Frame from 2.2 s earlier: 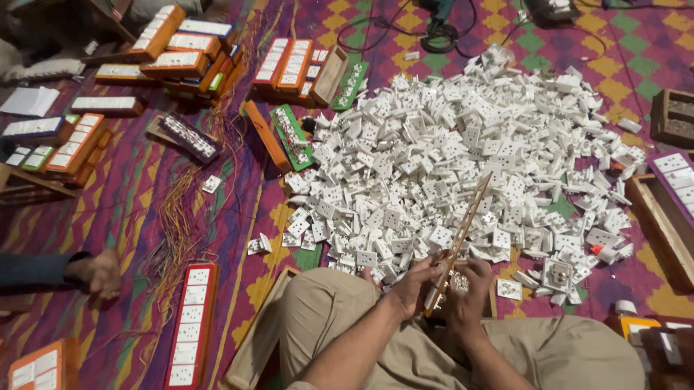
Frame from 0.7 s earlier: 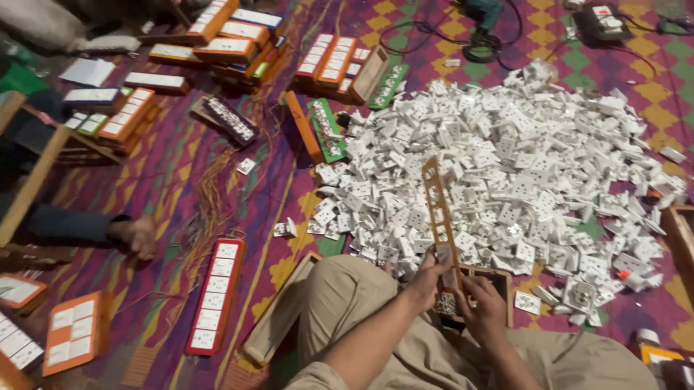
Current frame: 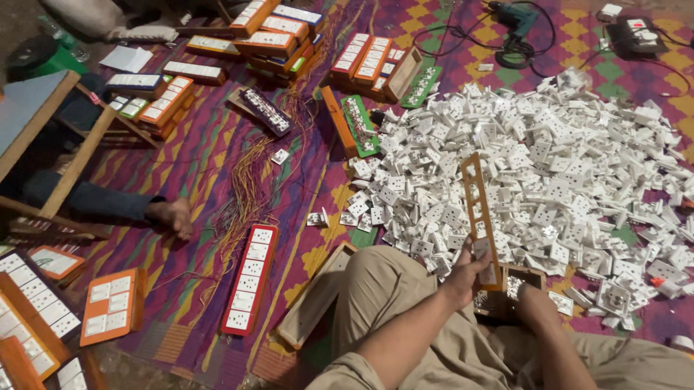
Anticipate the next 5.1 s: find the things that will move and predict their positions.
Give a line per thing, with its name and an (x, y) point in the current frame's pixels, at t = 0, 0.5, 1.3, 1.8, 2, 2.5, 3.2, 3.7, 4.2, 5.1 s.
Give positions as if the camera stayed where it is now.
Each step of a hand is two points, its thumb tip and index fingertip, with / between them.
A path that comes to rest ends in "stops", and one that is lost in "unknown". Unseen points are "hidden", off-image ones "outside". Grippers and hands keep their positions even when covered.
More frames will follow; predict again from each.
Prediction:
yellow switchboard faceplate: (480, 223) (486, 228) (490, 236) (483, 243) (494, 240) (498, 244) (501, 246) (497, 243) (499, 245) (509, 244)
left hand: (493, 248)/(483, 227) (495, 247)/(489, 228) (492, 256)/(492, 240) (475, 264)/(481, 252) (476, 269)/(483, 256) (479, 273)/(486, 258) (480, 274)/(488, 261) (477, 274)/(487, 261) (477, 274)/(487, 262) (491, 274)/(500, 260)
right hand: (503, 292)/(510, 290) (501, 288)/(497, 289) (504, 279)/(506, 273) (488, 283)/(493, 277) (488, 283)/(494, 276) (487, 284)/(494, 278) (488, 286)/(494, 279) (499, 296)/(508, 283) (498, 294)/(507, 282) (508, 307)/(518, 289)

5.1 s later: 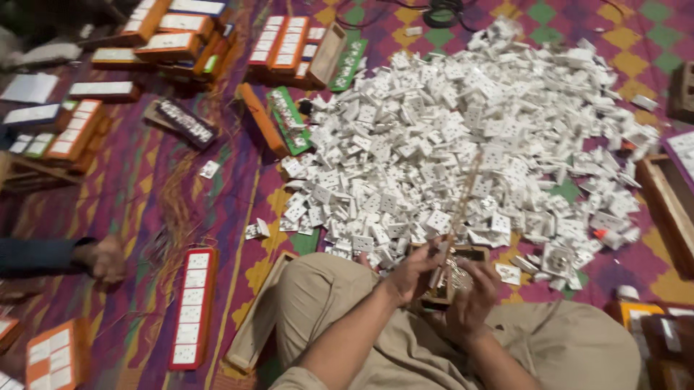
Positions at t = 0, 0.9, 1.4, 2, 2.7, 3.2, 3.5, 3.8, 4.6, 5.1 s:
yellow switchboard faceplate: (458, 219) (473, 231) (411, 200) (415, 205) (456, 224) (466, 261) (429, 268) (406, 257) (423, 261) (430, 266)
white five-pin socket: (500, 223) (500, 223) (500, 223) (505, 218) (440, 234) (447, 259) (438, 269) (397, 246) (412, 244) (420, 250)
left hand: (442, 254)/(453, 236) (438, 278)/(424, 228) (410, 254)/(385, 217) (407, 256)/(382, 218) (417, 263)/(408, 225) (414, 283)/(424, 235) (381, 268)/(345, 207) (344, 220)/(383, 213) (359, 223)/(407, 214) (368, 223)/(421, 217)
right hand: (460, 286)/(466, 268) (472, 246)/(469, 236) (490, 266)/(491, 249) (486, 225)/(508, 215) (433, 254)/(450, 237) (463, 287)/(467, 235) (459, 312)/(469, 256) (446, 284)/(450, 245) (415, 278)/(406, 266) (416, 266)/(411, 252)

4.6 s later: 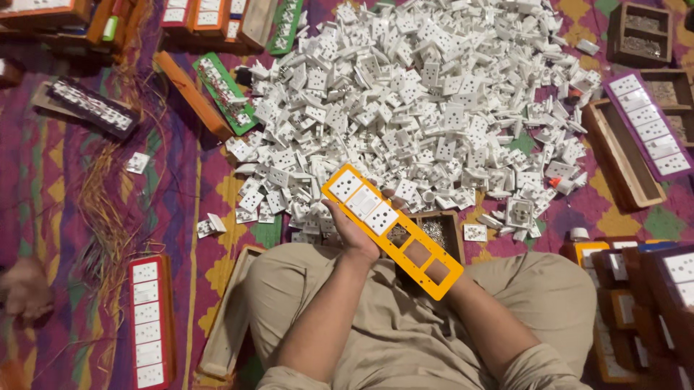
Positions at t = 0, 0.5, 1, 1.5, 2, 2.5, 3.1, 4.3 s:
yellow switchboard faceplate: (391, 231) (399, 236) (406, 241) (408, 239) (398, 240) (400, 237) (395, 234) (393, 241)
white five-pin socket: (381, 218) (391, 224) (397, 227) (408, 236) (402, 234) (401, 232) hidden (391, 232)
left hand: (321, 201)/(370, 185) (331, 200)/(385, 186) (341, 196)/(393, 188) (351, 202)/(406, 194) (349, 205)/(401, 197) (351, 206)/(402, 196) (346, 203)/(396, 190) (338, 201)/(390, 194)
right hand: (385, 249)/(375, 236) (385, 236)/(378, 223) (393, 237)/(391, 234) (438, 234)/(435, 231) (404, 253)/(403, 243) (399, 252)/(400, 240) (395, 245)/(400, 235) (396, 259)/(394, 243)

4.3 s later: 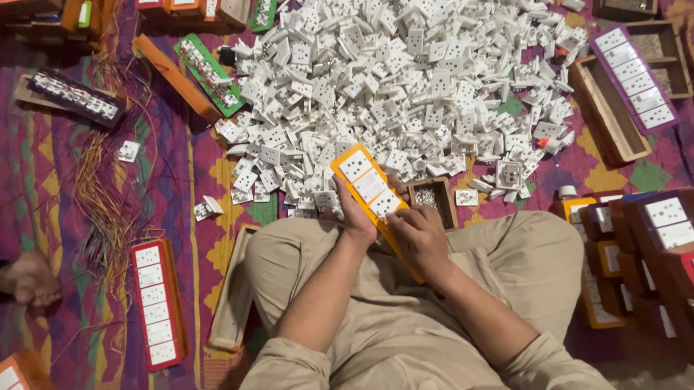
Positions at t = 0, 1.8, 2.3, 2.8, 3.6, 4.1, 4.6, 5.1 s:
yellow switchboard faceplate: (388, 212) (395, 207) (394, 195) (392, 194) (395, 205) (396, 207) stops
white five-pin socket: (385, 205) (382, 189) (386, 184) (385, 185) (387, 193) (396, 202) stops
left hand: (331, 177)/(382, 167) (331, 169)/(375, 157) (335, 156)/(383, 146) (334, 154)/(383, 147) (337, 165)/(385, 154) (343, 172)/(394, 159) (352, 172)/(402, 161) (349, 172)/(402, 164)
right hand: (391, 230)/(388, 214) (393, 224)/(383, 197) (392, 217)/(386, 196) (391, 214)/(386, 200) (411, 187)/(405, 186) (418, 204)/(418, 197) (417, 205)/(416, 194) (412, 201)/(422, 195)

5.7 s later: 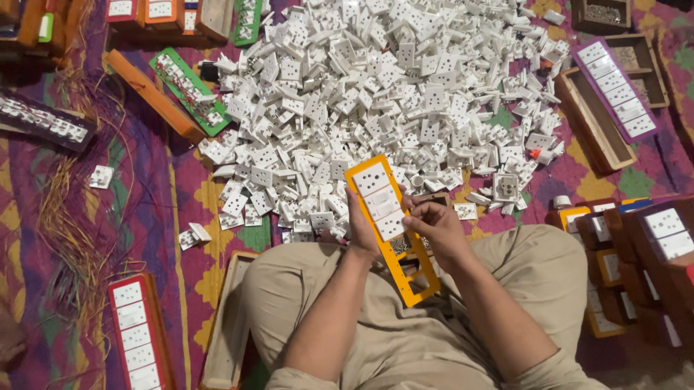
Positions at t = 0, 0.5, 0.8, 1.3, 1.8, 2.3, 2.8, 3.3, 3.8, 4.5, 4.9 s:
yellow switchboard faceplate: (393, 231) (392, 225) (388, 217) (367, 209) (369, 215) (372, 215) (373, 221) (373, 228) stops
white five-pin socket: (391, 224) (388, 217) (384, 205) hidden hidden hidden hidden (377, 214) stops
left hand: (343, 188)/(397, 184) (349, 184)/(379, 175) (388, 198)/(380, 185) (358, 191)/(364, 193) (358, 195)/(366, 184) (362, 198)/(372, 188) (365, 201)/(374, 189) (370, 211)/(376, 191) (367, 212)/(370, 193) (372, 215)/(379, 198) (371, 217)/(381, 200)
right hand: (407, 221)/(411, 219) (409, 237)/(405, 230) (396, 231)/(396, 221) (412, 219)/(407, 212) (415, 210)/(411, 205) (407, 215)/(400, 205) (406, 226)/(405, 223) (395, 215)/(396, 210) (383, 222)/(385, 215) (396, 229)/(404, 216) (402, 229)/(408, 212)

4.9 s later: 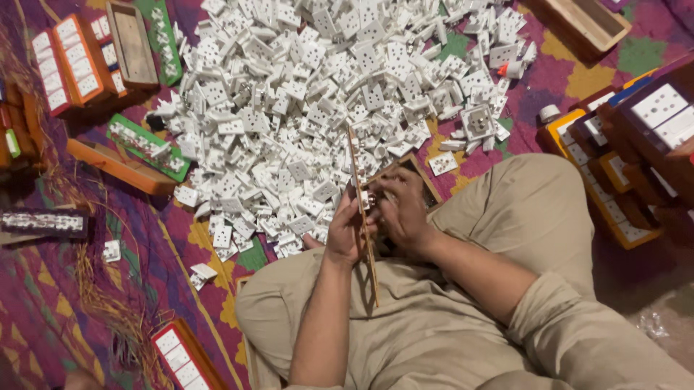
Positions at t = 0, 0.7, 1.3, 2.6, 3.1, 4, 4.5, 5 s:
yellow switchboard faceplate: (362, 214) (337, 187) (395, 149) (352, 177) (353, 182) (365, 189) (366, 184) (360, 182)
white five-pin socket: (365, 200) (368, 189) (371, 179) (358, 187) hidden hidden hidden (364, 196)
left hand: (355, 202)/(363, 180) (324, 181)/(332, 174) (387, 185)/(344, 158) (347, 188)/(366, 181) (348, 194)/(363, 190) (362, 197)/(372, 180) (362, 197)/(376, 184) (353, 194)/(372, 190)
right hand: (386, 206)/(382, 188) (377, 217)/(365, 193) (421, 139)/(415, 143) (388, 181)/(385, 175) (366, 197)/(362, 190) (372, 194)/(376, 189) (373, 192)/(378, 189) (381, 198)/(380, 189)

